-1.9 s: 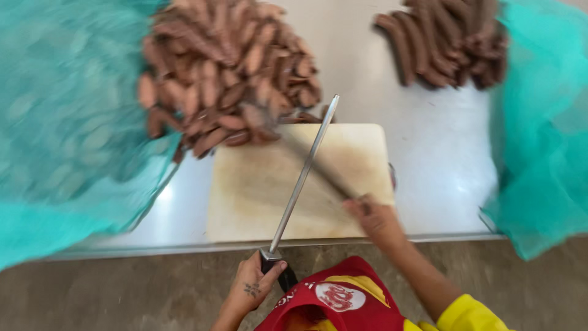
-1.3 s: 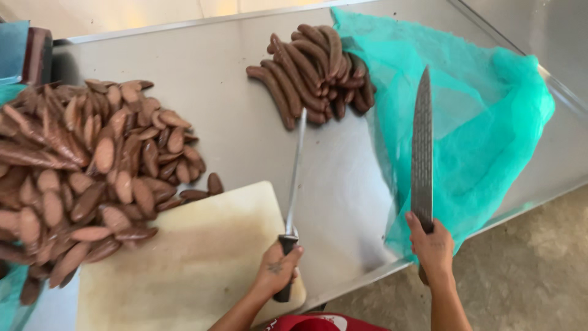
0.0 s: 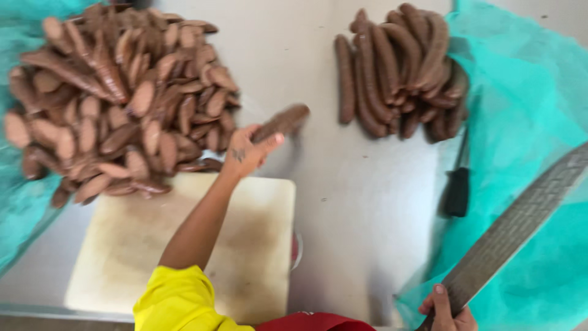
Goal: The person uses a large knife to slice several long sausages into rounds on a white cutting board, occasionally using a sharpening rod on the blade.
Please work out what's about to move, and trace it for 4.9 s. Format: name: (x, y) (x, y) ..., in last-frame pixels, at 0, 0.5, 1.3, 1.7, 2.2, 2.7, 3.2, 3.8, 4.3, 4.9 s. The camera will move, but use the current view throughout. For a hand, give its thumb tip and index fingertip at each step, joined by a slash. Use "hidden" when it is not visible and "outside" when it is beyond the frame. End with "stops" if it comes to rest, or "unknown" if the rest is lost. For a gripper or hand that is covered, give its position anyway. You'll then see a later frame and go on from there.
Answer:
large kitchen knife: (505, 239) (367, 225) (279, 248) (284, 276) (295, 304) (215, 236) (300, 317) (268, 280) (285, 312) (225, 250)
long curved brown sausage: (274, 128) (186, 260) (175, 243) (167, 240) (160, 239) (144, 239) (143, 236) (150, 239) (143, 239) (140, 241)
left hand: (280, 138)/(273, 140) (163, 273)/(169, 247) (205, 252)/(218, 235) (236, 272)/(229, 268) (235, 270)/(228, 265) (234, 272)/(227, 265) (233, 272)/(225, 263) (224, 276)/(215, 265) (224, 273)/(217, 266) (219, 271)/(209, 261)
right hand: (439, 284)/(432, 296) (333, 293)/(331, 302) (309, 295)/(317, 308) (321, 316)/(333, 329) outside (258, 270)/(275, 282) outside (294, 314)/(308, 322) outside (256, 295)/(275, 301)

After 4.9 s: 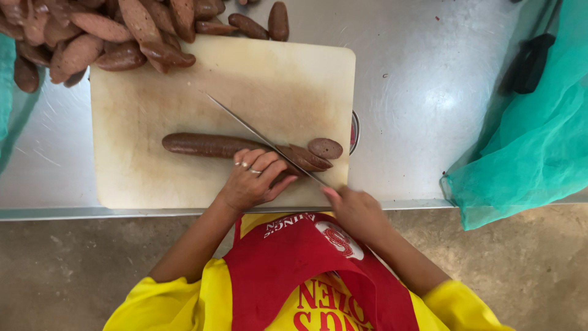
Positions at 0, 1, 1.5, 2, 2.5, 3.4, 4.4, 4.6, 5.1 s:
large kitchen knife: (280, 153) (284, 158) (326, 197) (292, 164) (332, 202) (329, 189) (312, 181) (322, 188) (245, 149)
left hand: (292, 176)/(284, 166) (276, 171)/(267, 162) (273, 168)/(262, 161) (263, 168)/(249, 159) (262, 166)/(250, 158) (250, 164)/(238, 159) (231, 161)/(217, 154) (234, 161)/(222, 158) (235, 161)/(225, 157)
right hand: (325, 197)/(340, 201) (328, 195)/(338, 197) (373, 235)/(382, 250) (337, 193)/(339, 200) (378, 235)/(385, 242) (374, 223)/(389, 245) (354, 205)/(364, 221) (370, 218)/(381, 239) (294, 184)/(311, 197)

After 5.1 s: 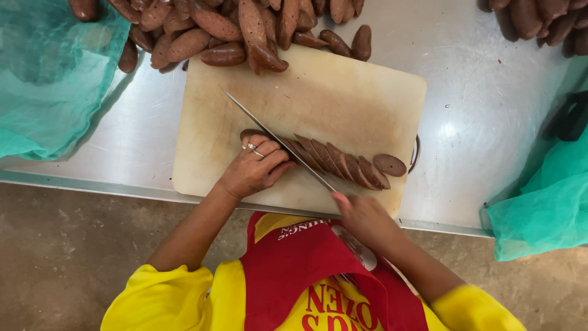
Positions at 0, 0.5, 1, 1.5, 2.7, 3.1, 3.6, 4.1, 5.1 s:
large kitchen knife: (294, 154) (332, 190) (341, 203) (306, 169) (365, 243) (358, 260) (316, 199) (314, 188) (339, 161)
long curved brown sausage: (316, 155) (316, 153) (318, 154) (310, 149) (309, 169) (311, 165) (312, 159) (312, 159) (273, 59)
left hand: (290, 165)/(285, 160) (286, 164)/(277, 157) (272, 158)/(270, 148) (270, 154)/(267, 145) (245, 166)/(235, 161) (250, 154)/(235, 150) (229, 136)/(228, 136) (223, 141)/(223, 139) (290, 85)/(243, 45)
right hand: (339, 197)/(349, 212) (377, 225)/(391, 251) (393, 246)/(395, 253) (352, 209)/(363, 231) (408, 276)/(415, 293) (406, 297)/(408, 301) (352, 231)/(365, 238) (356, 219)/(362, 224) (356, 162)/(353, 197)

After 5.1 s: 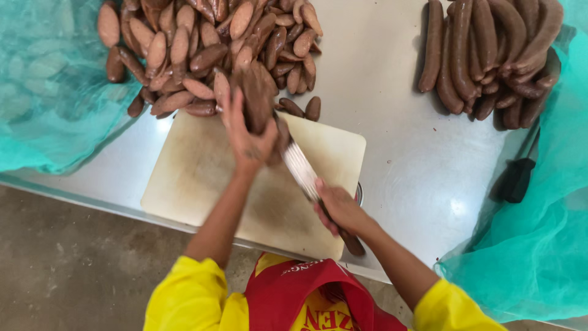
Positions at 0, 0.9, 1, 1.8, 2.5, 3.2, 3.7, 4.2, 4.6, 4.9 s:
large kitchen knife: (308, 179) (445, 183) (454, 186) (512, 197) (354, 199) (340, 209) (350, 236) (328, 219) (298, 185) (353, 245)
long brown sausage: (434, 44) (434, 44) (434, 44) (395, 61) (306, 222) (277, 188) (275, 182) (277, 183) stops
left hand: (271, 121)/(237, 91) outside (314, 5)/outside (394, 74)/(380, 77) (289, 225)/(290, 204) (309, 216)/(318, 209) (317, 213)/(319, 209) stops
right hand: (320, 178)/(321, 211) (432, 222)/(422, 235) (437, 229)/(425, 241) (466, 250)/(455, 257) (386, 244)/(373, 261) (379, 238)/(379, 253) (398, 266)/(413, 279) (367, 246)/(370, 254) (338, 214)/(342, 230) (398, 281)/(407, 292)

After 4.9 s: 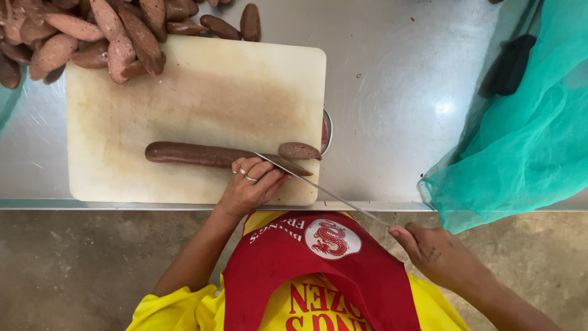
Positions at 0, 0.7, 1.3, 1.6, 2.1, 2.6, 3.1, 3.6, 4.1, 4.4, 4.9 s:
large kitchen knife: (338, 199) (312, 181) (321, 198) (240, 141) (265, 157) (306, 197) (285, 183) (293, 197) (210, 143) (299, 194) (240, 166)
left hand: (286, 178)/(283, 173) (284, 179)/(280, 176) (272, 176)/(269, 171) (273, 177)/(267, 176) (266, 178)/(260, 171) (265, 179)/(260, 170) (254, 177)/(242, 170) (246, 177)/(237, 171) (243, 175)/(234, 170) (227, 176)/(214, 168) (228, 175)/(217, 168)
right hand: (391, 231)/(403, 235) (354, 206)/(366, 214) (371, 231)/(387, 239) (292, 175)/(309, 187) (313, 194)/(325, 206) (356, 236)/(362, 240) (330, 215)/(335, 213) (343, 235)/(348, 235) (270, 186)/(280, 178) (341, 222)/(346, 225) (289, 197)/(302, 209)

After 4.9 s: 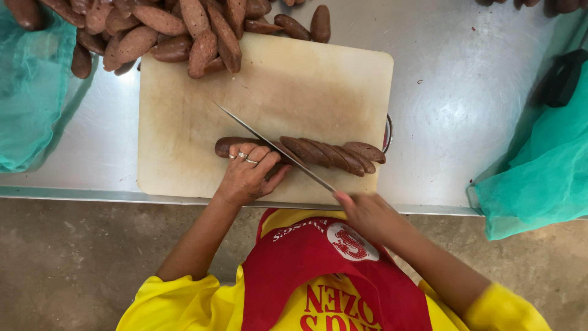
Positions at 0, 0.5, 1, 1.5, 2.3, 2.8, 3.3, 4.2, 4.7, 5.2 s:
large kitchen knife: (290, 159) (324, 177) (304, 154) (298, 155) (340, 202) (243, 144) (331, 190) (282, 172) (266, 164) (393, 206)
long brown sausage: (296, 152) (314, 159) (305, 157) (304, 158) (298, 151) (299, 148) (303, 147) (302, 145) (302, 149) (304, 160)
left hand: (284, 166)/(278, 158) (282, 168)/(263, 152) (310, 189)/(278, 159) (296, 185)/(278, 173) (284, 181)/(280, 174) (283, 180)/(281, 171) (276, 176)/(279, 170) (275, 178)/(275, 172) (273, 179)/(272, 176) (277, 196)/(253, 186)
right hand: (340, 194)/(347, 207) (366, 210)/(378, 227) (345, 178)/(365, 201) (340, 181)/(358, 201) (393, 237)/(404, 249) (294, 180)/(312, 186) (376, 218)/(377, 224) (331, 198)/(350, 207) (311, 191)/(336, 206) (433, 231)/(441, 268)

